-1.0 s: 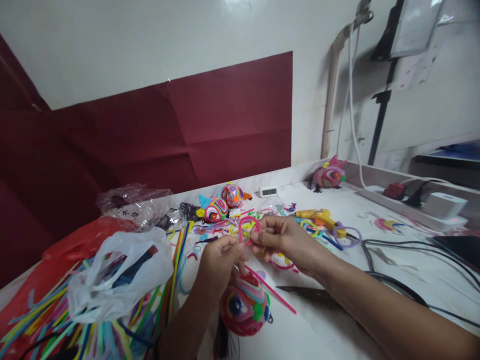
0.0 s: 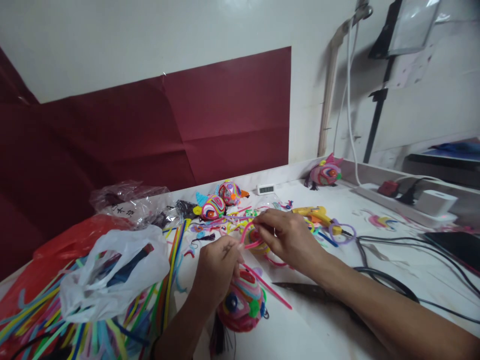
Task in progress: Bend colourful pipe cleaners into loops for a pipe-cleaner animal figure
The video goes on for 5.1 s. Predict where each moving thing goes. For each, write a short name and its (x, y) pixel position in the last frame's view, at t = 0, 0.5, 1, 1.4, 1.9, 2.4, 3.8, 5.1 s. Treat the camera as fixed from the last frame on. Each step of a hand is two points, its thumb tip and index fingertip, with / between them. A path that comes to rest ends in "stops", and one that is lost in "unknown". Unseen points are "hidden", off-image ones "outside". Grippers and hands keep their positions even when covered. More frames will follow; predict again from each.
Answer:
pink pipe cleaner loop: (251, 233) (251, 235) (250, 240) (251, 238) (252, 235) (252, 236) (240, 224) (248, 223)
left hand: (242, 244)/(242, 260) (243, 246)/(242, 262) (242, 248)/(242, 265) (241, 246)/(240, 263) (240, 244)/(240, 261) (243, 246)/(242, 263) (232, 234)/(232, 249) (240, 236)/(240, 252)
right hand: (261, 227)/(253, 230) (259, 229)/(252, 230) (259, 232)/(259, 241) (259, 229)/(254, 232) (258, 227)/(252, 230) (256, 229)/(252, 231) (247, 227)/(251, 238) (238, 242)/(246, 246)

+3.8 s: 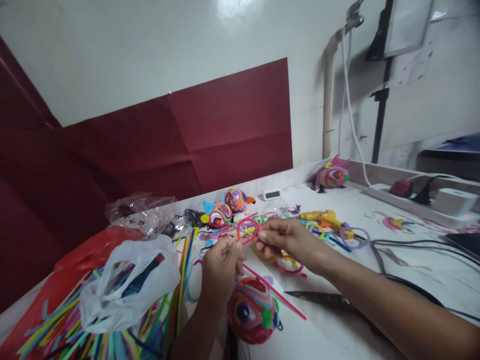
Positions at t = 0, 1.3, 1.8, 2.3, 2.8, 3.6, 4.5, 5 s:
pink pipe cleaner loop: (248, 231) (256, 230) (258, 229) (259, 229) (240, 222) stops
pink pipe cleaner: (275, 291) (275, 291) (275, 291) (275, 291) (275, 290) (266, 259) (249, 237) (250, 235)
left hand: (241, 241)/(242, 257) (248, 243)/(250, 259) (249, 244)/(250, 262) (250, 244)/(251, 260) (236, 237)/(237, 251) (232, 237)/(234, 245) (235, 237)/(235, 251) (235, 236)/(235, 251)
right hand: (255, 234)/(260, 245) (247, 249)/(255, 253) (251, 252)/(256, 252) (256, 251)/(261, 250) (282, 290)/(275, 287) (280, 263)/(270, 265) (275, 235)/(272, 243) (272, 233)/(275, 242)

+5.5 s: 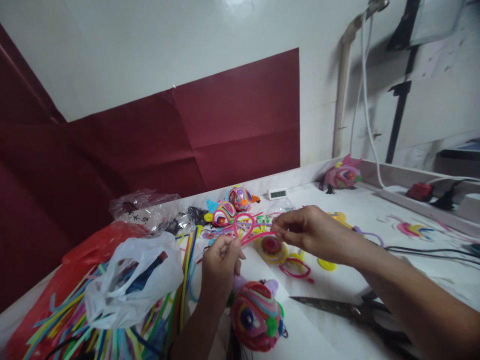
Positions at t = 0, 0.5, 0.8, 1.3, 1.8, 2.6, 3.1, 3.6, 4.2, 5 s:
pink pipe cleaner loop: (245, 224) (244, 224) (249, 228) (257, 233) (264, 241) (260, 237) (255, 232) (252, 229) (249, 228) (247, 228)
pink pipe cleaner: (257, 236) (255, 233) (258, 236) (260, 241) (263, 244) (257, 227) (252, 220) (252, 217) (248, 218) (247, 218)
left hand: (240, 239)/(240, 255) (238, 238)/(239, 254) (239, 242)/(240, 256) (243, 246)/(244, 260) (250, 252)/(251, 258) (247, 248)/(248, 267) (244, 244)/(246, 263) stops

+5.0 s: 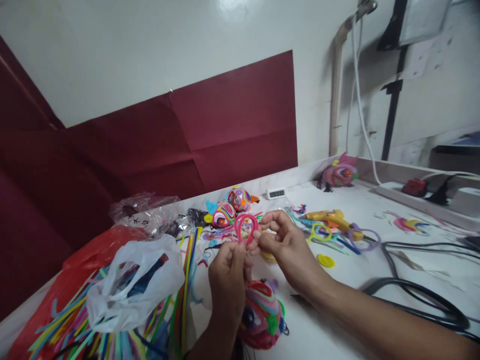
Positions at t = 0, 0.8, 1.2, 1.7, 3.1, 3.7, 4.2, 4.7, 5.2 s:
pink pipe cleaner loop: (246, 228) (246, 228) (247, 228) (246, 229) (264, 254) (264, 259) (266, 257) stops
left hand: (242, 243)/(246, 263) (242, 243)/(246, 261) (244, 243)/(247, 261) (242, 244)/(244, 264) (254, 255)/(249, 276) (253, 257)/(251, 276) (253, 256)/(253, 274) (253, 254)/(256, 272) (255, 255)/(257, 266)
right hand: (251, 233)/(265, 223) (251, 235)/(259, 224) (252, 234)/(260, 225) (251, 235)/(257, 226) (263, 263)/(256, 258) (262, 263)/(254, 263) (263, 261)/(256, 264) stops

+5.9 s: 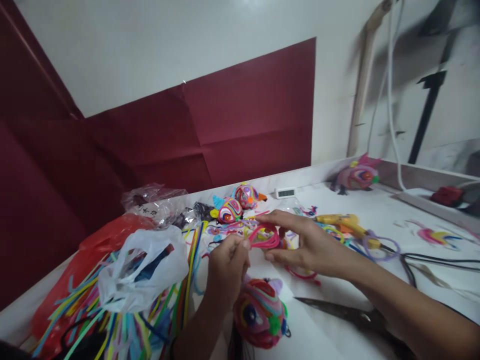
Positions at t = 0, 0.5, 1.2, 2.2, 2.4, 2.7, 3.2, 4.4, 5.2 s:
left hand: (249, 240)/(247, 258) (245, 238)/(246, 253) (241, 242)/(244, 248) (245, 243)/(247, 252) (244, 243)/(246, 252) (244, 243)/(245, 255) (245, 242)/(246, 255) (247, 238)/(242, 257) (248, 238)/(245, 259)
right hand: (267, 256)/(256, 222) (271, 236)/(264, 228) (264, 230)/(267, 236) (270, 233)/(267, 234) (269, 235)/(267, 238) (269, 236)/(262, 239) (268, 237)/(262, 245) (274, 244)/(259, 218) (271, 249)/(256, 220)

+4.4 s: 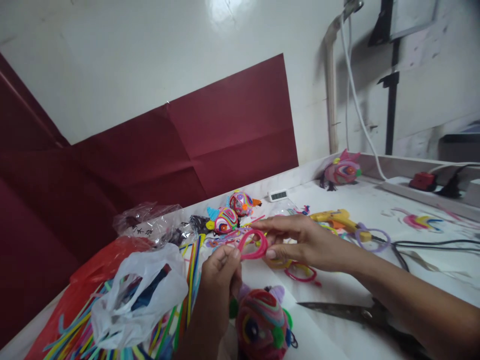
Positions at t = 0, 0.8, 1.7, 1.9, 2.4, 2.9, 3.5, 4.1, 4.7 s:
pink pipe cleaner loop: (253, 244) (255, 245) (255, 244) (253, 245) (262, 266) (270, 276) (247, 244) (251, 243) (246, 240)
left hand: (240, 249)/(237, 269) (241, 249)/(240, 272) (241, 253)/(242, 270) (239, 252)/(240, 272) (250, 259)/(252, 280) (255, 266)/(253, 290) (234, 248)/(236, 269) (242, 250)/(240, 273) (240, 250)/(240, 268)
right hand: (265, 253)/(249, 227) (263, 258)/(247, 230) (262, 241)/(250, 237) (262, 244)/(249, 234) (262, 262)/(256, 264) (267, 266)/(261, 273) (259, 256)/(253, 255) (256, 254)/(262, 264) (254, 251)/(244, 247)

